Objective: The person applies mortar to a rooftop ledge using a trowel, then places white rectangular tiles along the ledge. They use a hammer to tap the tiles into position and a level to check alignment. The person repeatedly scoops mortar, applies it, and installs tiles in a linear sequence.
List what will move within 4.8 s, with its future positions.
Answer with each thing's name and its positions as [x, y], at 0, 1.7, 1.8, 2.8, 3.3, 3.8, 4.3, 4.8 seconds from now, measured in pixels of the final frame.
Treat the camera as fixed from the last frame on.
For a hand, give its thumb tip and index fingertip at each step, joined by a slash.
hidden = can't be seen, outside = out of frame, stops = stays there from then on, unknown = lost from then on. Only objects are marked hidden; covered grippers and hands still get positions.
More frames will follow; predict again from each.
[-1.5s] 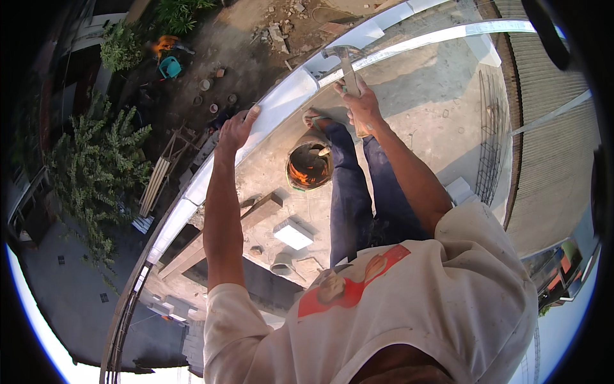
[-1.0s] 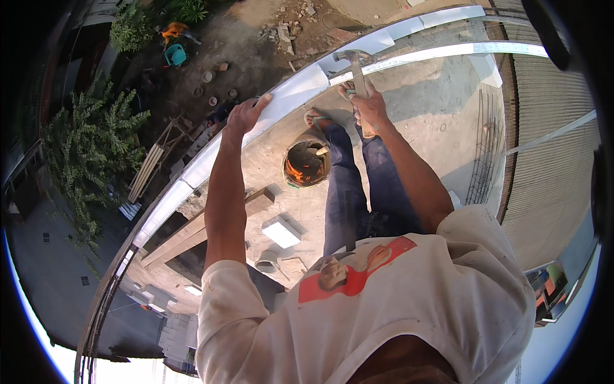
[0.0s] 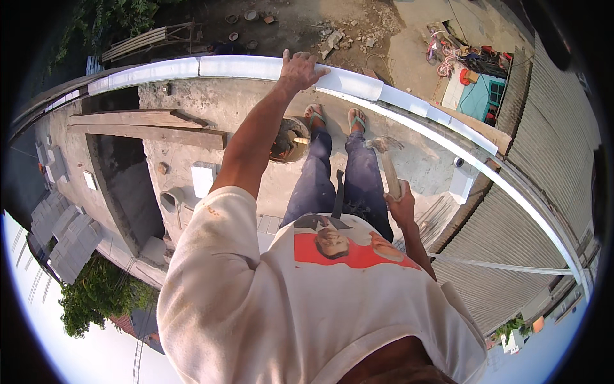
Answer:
claw hammer with wooden handle: [389, 169] [369, 81] [369, 82] [351, 109] [327, 132] [296, 128] [299, 128] [282, 118]
left hand: [324, 72]/[312, 58] [335, 173]/[340, 176] [334, 173]/[339, 176] [271, 138]/[273, 138] [253, 141]/[253, 141] [191, 55]/[190, 56] [222, 54]/[217, 58] [192, 43]/[189, 39]
right hand: [385, 191]/[391, 183] [378, 99]/[380, 92] [380, 101]/[381, 95] [364, 134]/[369, 118] [343, 150]/[348, 136] [308, 142]/[313, 129] [309, 143]/[312, 129] [294, 132]/[296, 116]

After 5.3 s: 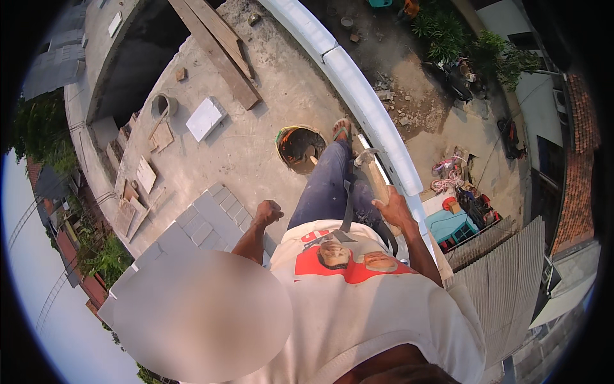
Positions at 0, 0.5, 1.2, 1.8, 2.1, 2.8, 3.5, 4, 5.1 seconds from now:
claw hammer with wooden handle: [377, 180] [374, 170] [333, 197] [309, 140] [291, 103] [295, 48] [286, 56] [288, 57] [292, 50]
left hand: [281, 210]/[278, 206] [275, 173]/[273, 169] [222, 63]/[224, 64] [293, 19]/[299, 11] [339, 25]/[337, 25] [341, 40]/[332, 45] [340, 45]/[330, 50] [342, 46]/[331, 51] [345, 47]/[332, 52]
right hand: [375, 202]/[388, 188] [373, 195]/[383, 189] [321, 196]/[321, 203] [307, 136]/[309, 138] [292, 98]/[291, 99] [297, 41]/[298, 45] [291, 51]/[290, 54] [294, 52]/[293, 55] [293, 44]/[295, 46]

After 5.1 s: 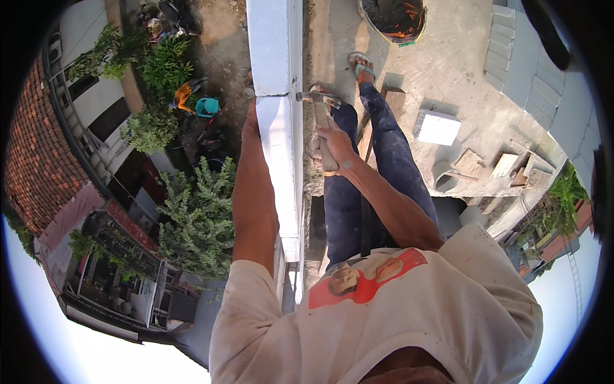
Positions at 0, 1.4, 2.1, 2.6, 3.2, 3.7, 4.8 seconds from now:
claw hammer with wooden handle: [322, 123] [317, 75] [318, 67] [382, 67] outside outside outside
left hand: [262, 88]/[281, 87] [270, 75]/[266, 65] [274, 75]/[269, 65] [269, 32]/[265, 24] outside outside outside
right hand: [316, 130]/[317, 124] [362, 103]/[336, 76] [364, 98]/[339, 64] [400, 106]/[398, 74] outside outside [432, 35]/outside

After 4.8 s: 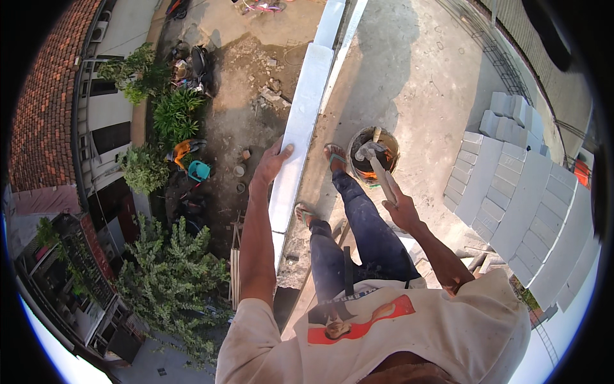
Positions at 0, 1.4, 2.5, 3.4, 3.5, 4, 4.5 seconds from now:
claw hammer with wooden handle: [380, 173] [407, 221] [422, 216] [419, 155] stops
mortar trowel: [376, 137] [376, 137] [376, 137] [374, 136] [377, 136] [391, 148] [377, 120]
left hand: [294, 146]/[286, 136] [282, 202]/[263, 191] [347, 252]/[328, 238] [359, 242]/[345, 240] [358, 243]/[345, 241] [355, 244]/[342, 243] [354, 240]/[340, 239]
right hand: [385, 202]/[390, 173] [411, 246]/[414, 245] [425, 235]/[426, 238] [375, 151]/[370, 146] [376, 147]/[371, 141] [404, 160]/[406, 154] [382, 141]/[383, 138]

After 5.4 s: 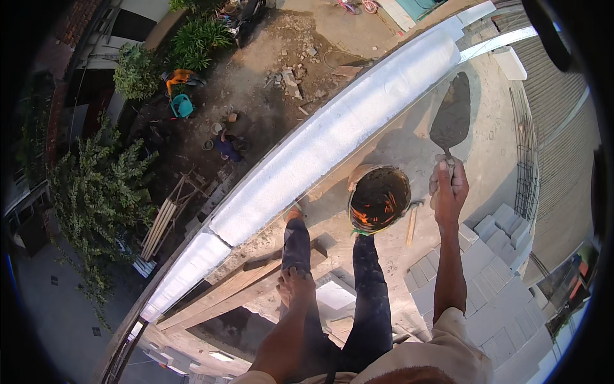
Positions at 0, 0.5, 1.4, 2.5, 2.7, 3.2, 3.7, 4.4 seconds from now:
mortar trowel: [450, 123] [401, 28] [282, 124] [226, 181] [332, 236] [396, 217] [426, 207] [411, 307]
left hand: [307, 276]/[293, 269] [305, 274]/[292, 268] [304, 277]/[292, 272] [309, 273]/[296, 271] [311, 273]/[298, 269] [312, 280]/[295, 272] [319, 275]/[306, 263] [356, 199]/[358, 209]
right hand: [440, 160]/[436, 157] [423, 13]/[419, 12] [306, 101]/[300, 96] [261, 182]/[245, 163] [381, 256]/[375, 237] [395, 242]/[400, 232] [438, 214]/[439, 210] [390, 322]/[390, 323]

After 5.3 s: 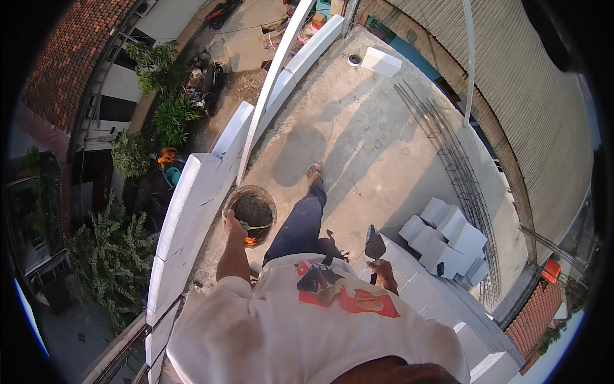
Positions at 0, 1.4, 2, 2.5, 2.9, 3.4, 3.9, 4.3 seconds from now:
mortar trowel: [375, 249] [325, 65] [302, 63] [285, 89] [295, 111] [307, 109] [327, 112] [327, 114]
mortar-stained orange bucket: [250, 214] [316, 124] [315, 136] [313, 134] [310, 134] [319, 115] [320, 109] [314, 112]
left hand: [231, 207]/[235, 215] [309, 132]/[313, 135] [306, 156]/[306, 167] [303, 153]/[304, 165] [296, 158]/[303, 165] [298, 124]/[302, 129] [297, 110]/[297, 117] [290, 120]/[294, 127]
right hand: [368, 261]/[371, 263] [335, 68]/[335, 66] [310, 72]/[310, 69] [293, 89]/[296, 87] [309, 101]/[301, 100] [312, 100]/[309, 100] [334, 100]/[328, 102] [337, 100]/[333, 101]

